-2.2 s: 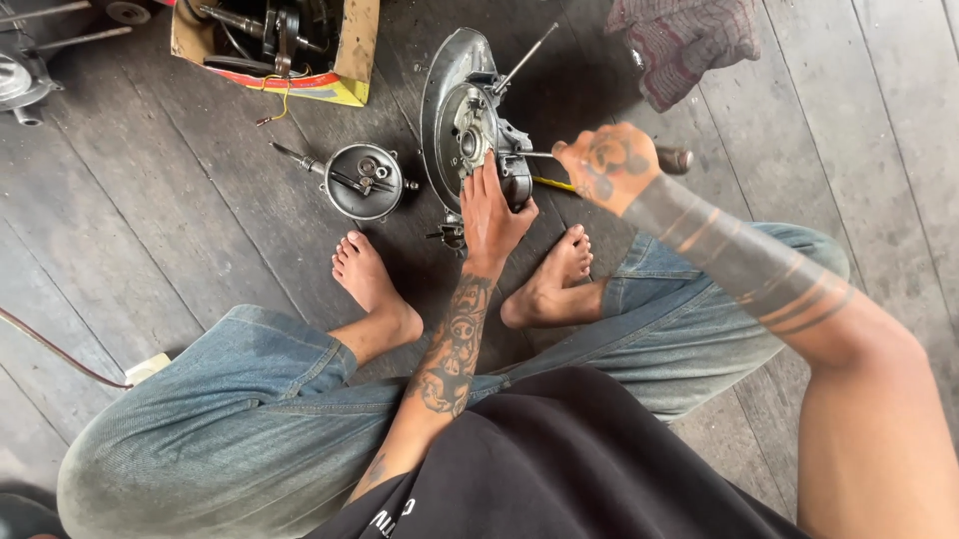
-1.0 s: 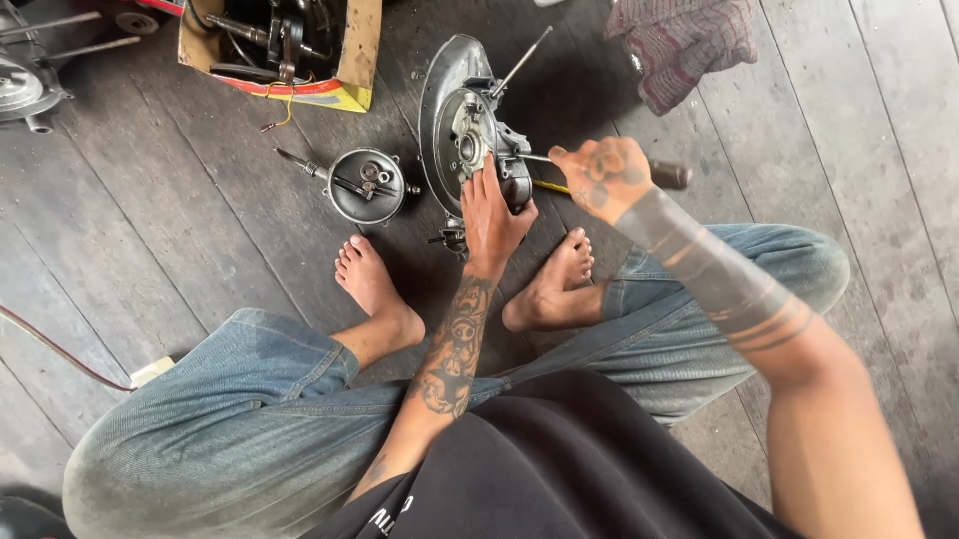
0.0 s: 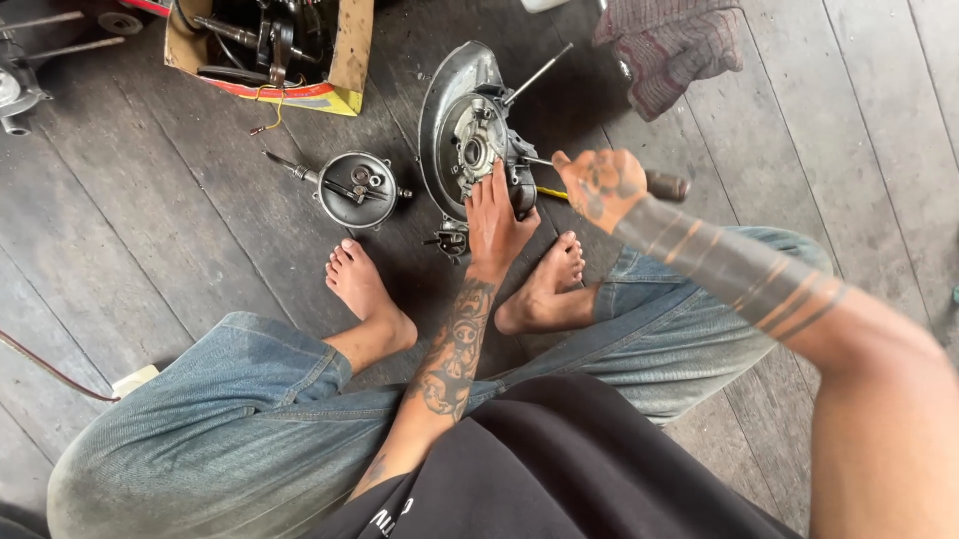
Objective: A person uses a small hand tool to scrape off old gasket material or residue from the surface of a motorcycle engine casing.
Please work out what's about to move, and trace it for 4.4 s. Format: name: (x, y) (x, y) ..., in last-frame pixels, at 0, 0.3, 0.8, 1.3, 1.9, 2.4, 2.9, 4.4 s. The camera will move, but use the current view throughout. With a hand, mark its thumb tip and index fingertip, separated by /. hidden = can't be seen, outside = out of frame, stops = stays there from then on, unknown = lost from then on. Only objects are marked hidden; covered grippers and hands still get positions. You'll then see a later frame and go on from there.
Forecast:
long screwdriver with brown handle: (605, 175) (654, 159) (608, 145) (631, 132) (628, 133) (624, 144) (607, 162) (579, 101)
left hand: (530, 215)/(499, 160) (530, 217)/(497, 161) (532, 216)/(499, 161) (529, 210)/(495, 158) (530, 214)/(495, 158) (530, 211)/(497, 157) (532, 213)/(499, 158) (517, 240)/(483, 189)
right hand: (566, 162)/(571, 164) (626, 148)/(623, 137) (567, 159)/(566, 159) (593, 130)/(598, 155) (583, 138)/(582, 132) (583, 140)/(583, 135) (570, 161)/(574, 153) (576, 96)/(570, 109)

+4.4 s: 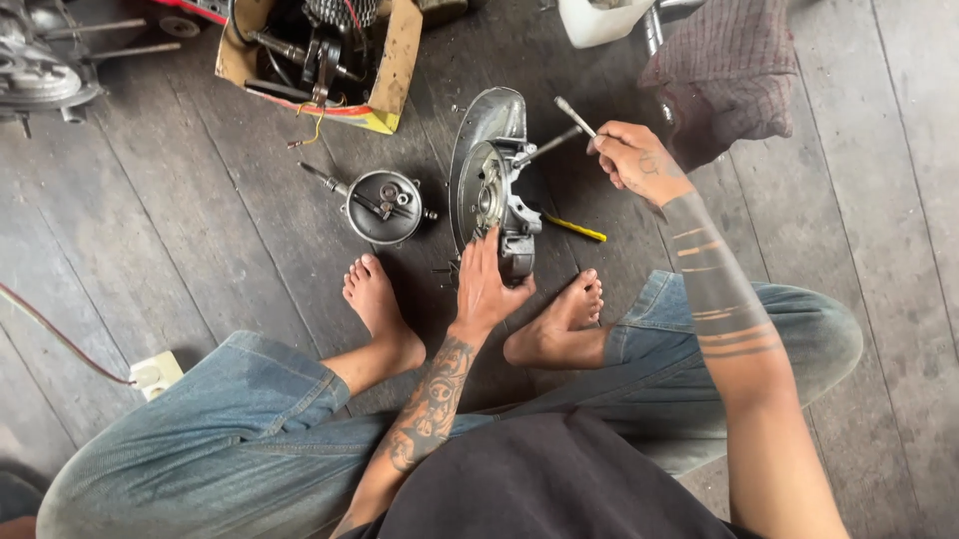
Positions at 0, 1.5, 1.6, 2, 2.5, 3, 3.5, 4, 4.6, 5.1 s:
silver engine casing half with long stud: (493, 183) (461, 233) (463, 235) (465, 225) (468, 222) (476, 221) (478, 218) (484, 212) (480, 215) (486, 222)
long screwdriver with brown handle: (602, 144) (537, 197) (537, 198) (574, 128) (597, 250) (521, 270) (527, 259) (534, 256) (577, 239) (593, 208)
left hand: (530, 277)/(498, 225) (383, 198)/(354, 157) (383, 189)/(384, 150) (412, 217)/(406, 194) (402, 198)/(404, 198) (408, 201)/(409, 200) (410, 202)/(413, 202) (408, 203)/(412, 201) (407, 202)/(412, 202) (422, 214)/(419, 201)
right hand: (599, 139)/(592, 151) (506, 204)/(515, 215) (507, 207)/(515, 215) (557, 123)/(551, 113) (577, 261)/(564, 251) (527, 306)/(535, 264) (536, 273)/(518, 269) (546, 268)/(534, 256) (595, 264)/(577, 234) (619, 207)/(596, 190)

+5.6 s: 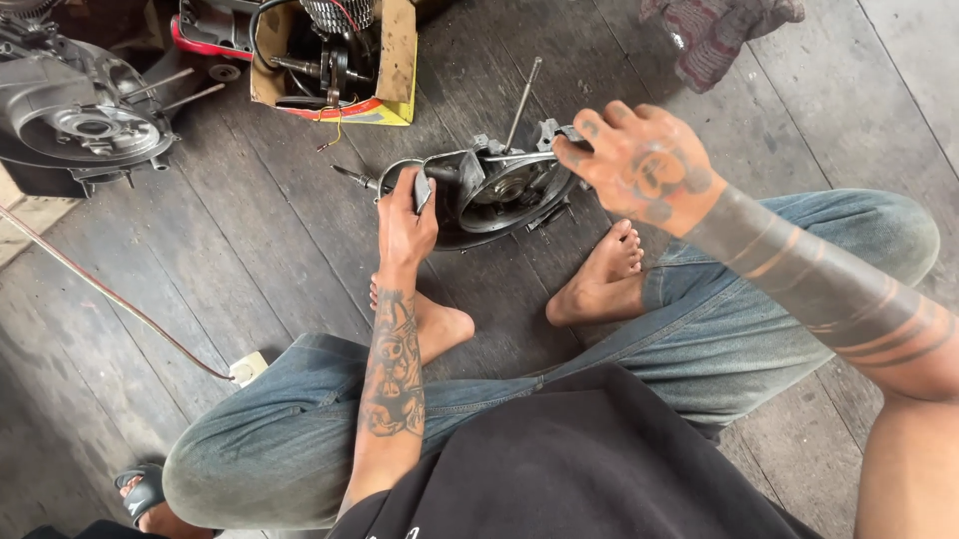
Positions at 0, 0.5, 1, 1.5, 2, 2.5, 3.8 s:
silver engine casing half with long stud: (494, 189) (495, 189) (499, 185) (499, 198) (500, 200) (493, 185) (445, 127)
long screwdriver with brown handle: (577, 153) (593, 164) (601, 187) (595, 185) (619, 185) (648, 147) (533, 140)
left hand: (428, 182)/(433, 181) (435, 184)/(437, 182) (436, 179)/(439, 177) (443, 185)/(442, 182) (450, 190)/(447, 174) (456, 172)/(446, 155) (399, 136)/(393, 118)
right hand: (593, 155)/(579, 152) (627, 165)/(594, 157) (670, 150)/(655, 166) (622, 191)/(602, 182) (629, 194)/(606, 166) (656, 158)/(649, 131) (525, 149)/(496, 139)

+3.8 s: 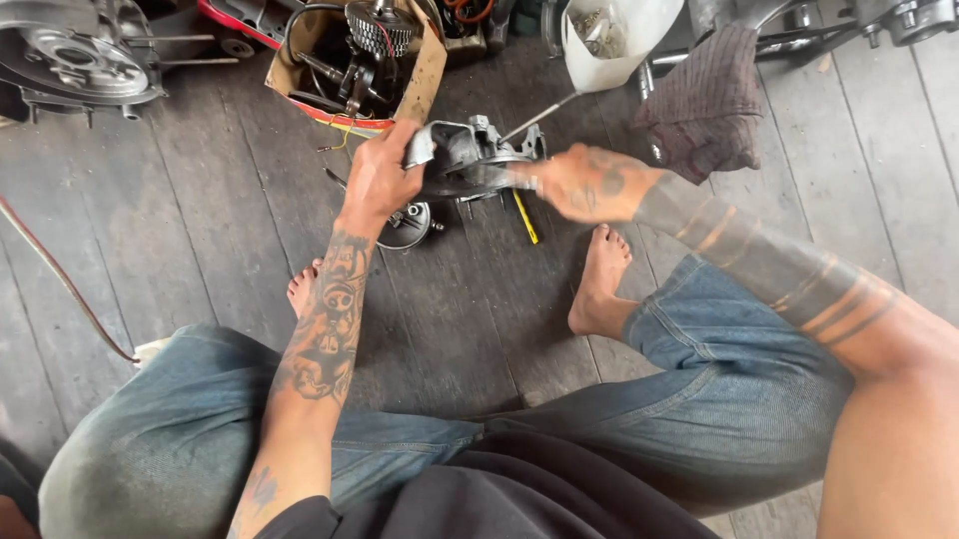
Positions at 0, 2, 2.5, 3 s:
long screwdriver with brown handle: (547, 184) (602, 153) (608, 151) (611, 176)
left hand: (424, 154)/(423, 136) (442, 162)/(441, 140) (434, 151)/(429, 134) (436, 153)/(432, 135)
right hand: (540, 189)/(513, 177) (568, 157)/(537, 130) (582, 161)/(545, 131) (594, 192)/(556, 160)

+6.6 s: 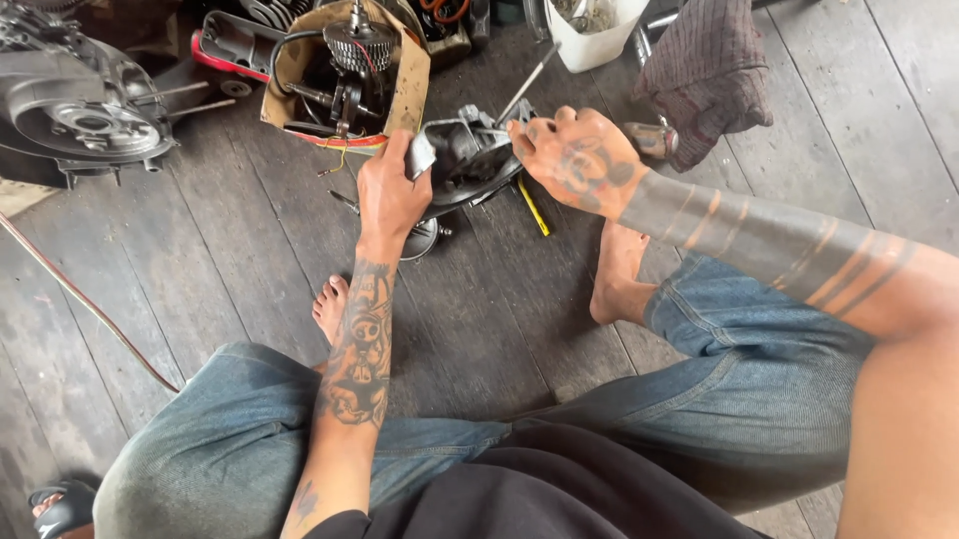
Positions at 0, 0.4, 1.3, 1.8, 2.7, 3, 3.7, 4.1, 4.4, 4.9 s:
long screwdriver with brown handle: (581, 136) (585, 145) (584, 141) (525, 149) (538, 147) (582, 123) (551, 163) (537, 162) (541, 169) (554, 150)
left hand: (427, 159)/(415, 148) (439, 167)/(424, 159) (421, 160)/(411, 142) (431, 157)/(422, 140) (437, 165)/(422, 143) (437, 166)/(423, 142) (411, 145)/(399, 138) (416, 144)/(402, 135) (419, 145)/(406, 133) (421, 151)/(405, 135)
right hand: (541, 140)/(524, 127) (560, 156)/(521, 142) (569, 153)/(530, 136) (524, 154)/(496, 147) (535, 151)/(504, 140) (579, 126)/(552, 115) (545, 161)/(525, 158) (530, 158)/(503, 148) (528, 173)/(500, 161) (551, 148)/(534, 150)

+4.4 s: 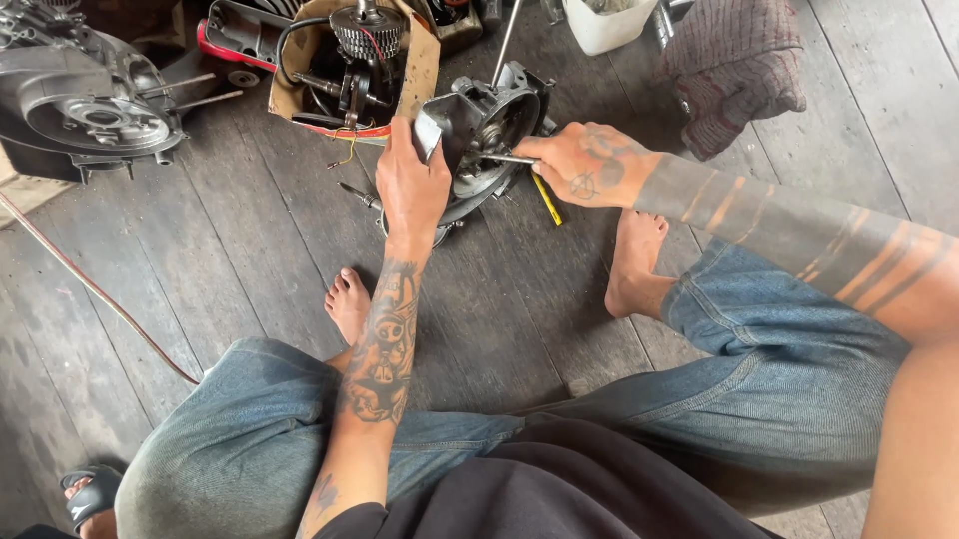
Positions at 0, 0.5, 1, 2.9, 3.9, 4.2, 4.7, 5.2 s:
silver engine casing half with long stud: (479, 144) (481, 145) (480, 147) (478, 162) (471, 159) (472, 162) (487, 160) (495, 155)
long screwdriver with brown handle: (560, 163) (574, 143) (578, 144) (591, 128) (552, 173) (556, 163) (585, 159) (614, 173)
left hand: (434, 140)/(420, 129) (436, 147)/(419, 131) (436, 149)/(419, 135) (428, 161)/(415, 150) (428, 156)/(413, 152) (437, 162)/(422, 157) (452, 156)/(437, 150) (451, 163)/(440, 145)
right hand: (546, 167)/(518, 156) (570, 141)/(553, 143) (572, 137)/(555, 142) (560, 150)/(530, 123) (547, 179)/(525, 176) (527, 166)/(531, 168) (566, 155)/(544, 149) (576, 154)/(564, 155)

